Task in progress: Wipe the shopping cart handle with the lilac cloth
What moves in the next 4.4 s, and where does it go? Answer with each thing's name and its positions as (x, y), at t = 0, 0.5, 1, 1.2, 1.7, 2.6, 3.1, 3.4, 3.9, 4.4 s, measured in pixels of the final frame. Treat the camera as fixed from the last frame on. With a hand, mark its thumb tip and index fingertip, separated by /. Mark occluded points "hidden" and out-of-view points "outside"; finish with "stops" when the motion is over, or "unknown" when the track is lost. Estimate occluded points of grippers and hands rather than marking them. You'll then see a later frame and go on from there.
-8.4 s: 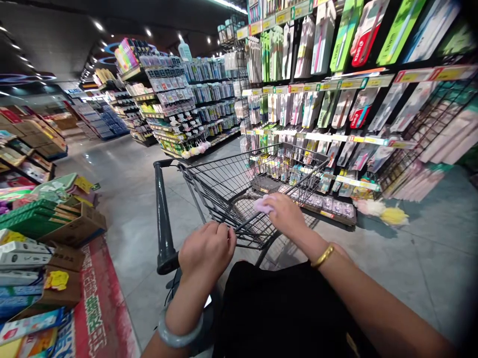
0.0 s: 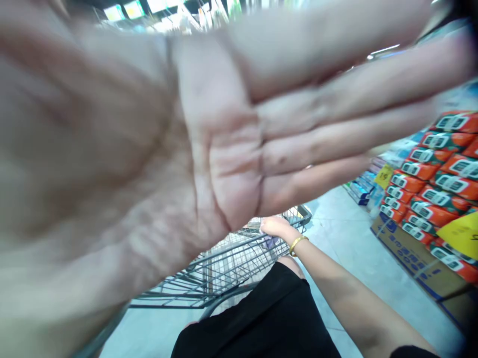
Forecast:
black wire shopping cart: (224, 264) (204, 242) (199, 240) (195, 238) (193, 238) (190, 237) (190, 233) (191, 232) (201, 226) (205, 228)
lilac cloth: hidden (267, 232) (251, 226) (266, 221) (277, 219) (273, 231) (261, 238) (268, 245) (274, 240) (279, 235)
right hand: (261, 230)/(263, 227) (266, 229)/(267, 231) (252, 228)/(254, 233) (268, 221)/(266, 222) (279, 234)/(271, 230) (270, 244)/(265, 237) (258, 251)/(254, 245) (274, 242)/(272, 239) unknown

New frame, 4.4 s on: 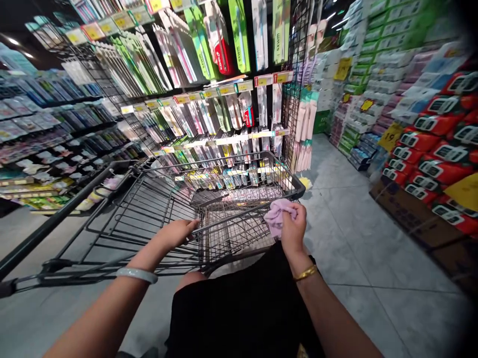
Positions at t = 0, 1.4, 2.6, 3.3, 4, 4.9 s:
black wire shopping cart: (190, 219) (190, 213) (186, 215) (186, 216) (184, 218) (178, 221)
lilac cloth: (278, 216) (251, 228) (268, 217) (275, 219) (266, 211) (256, 202)
left hand: (201, 220)/(196, 234) (258, 211)/(242, 227) (258, 211)/(242, 225) (259, 212)/(242, 225) (254, 205)/(242, 223) (247, 213)/(243, 220)
right hand: (283, 216)/(284, 211) (255, 235)/(251, 231) (273, 223)/(274, 223) (282, 220)/(281, 219) (269, 226)/(262, 221) (257, 224)/(245, 217)

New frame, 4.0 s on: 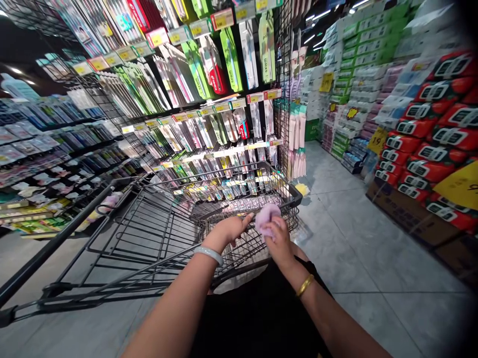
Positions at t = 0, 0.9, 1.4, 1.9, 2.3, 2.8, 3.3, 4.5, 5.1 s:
black wire shopping cart: (187, 231) (181, 234) (184, 238) (184, 243) (181, 248) (176, 253) (171, 254) (178, 248) (177, 250)
lilac cloth: (267, 219) (256, 211) (257, 208) (264, 214) (258, 245) (250, 270) (236, 274) (250, 290) (274, 287)
left hand: (254, 214)/(244, 232) (248, 222)/(244, 230) (242, 222)/(239, 235) (222, 230)/(218, 239) (205, 237)/(199, 250) (234, 249)/(229, 259) (224, 260)/(220, 269) (223, 264)/(222, 272) (257, 265)/(250, 270)
right hand: (270, 234)/(263, 230) (258, 232)/(247, 226) (258, 218)/(255, 216) (264, 225)/(263, 222) (261, 236)/(257, 235) (247, 253)/(243, 254) (235, 290)/(229, 272) (240, 290)/(234, 289) (275, 293)/(270, 283)

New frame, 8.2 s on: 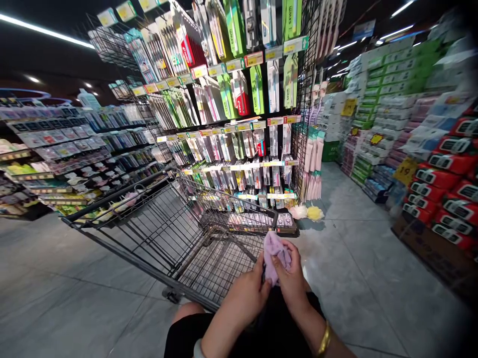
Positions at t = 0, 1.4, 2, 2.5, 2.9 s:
black wire shopping cart: (194, 247) (191, 253) (191, 251) (201, 239) (210, 229)
lilac cloth: (275, 255) (274, 276) (277, 291) (275, 253) (281, 237)
left hand: (269, 281)/(262, 254) (263, 287)/(256, 253) (255, 288)/(252, 263) (265, 264)/(260, 242) (278, 225)/(274, 219)
right hand: (274, 255)/(280, 241) (277, 282)/(271, 263) (281, 295)/(274, 278) (277, 259)/(277, 240) (281, 234)/(283, 225)

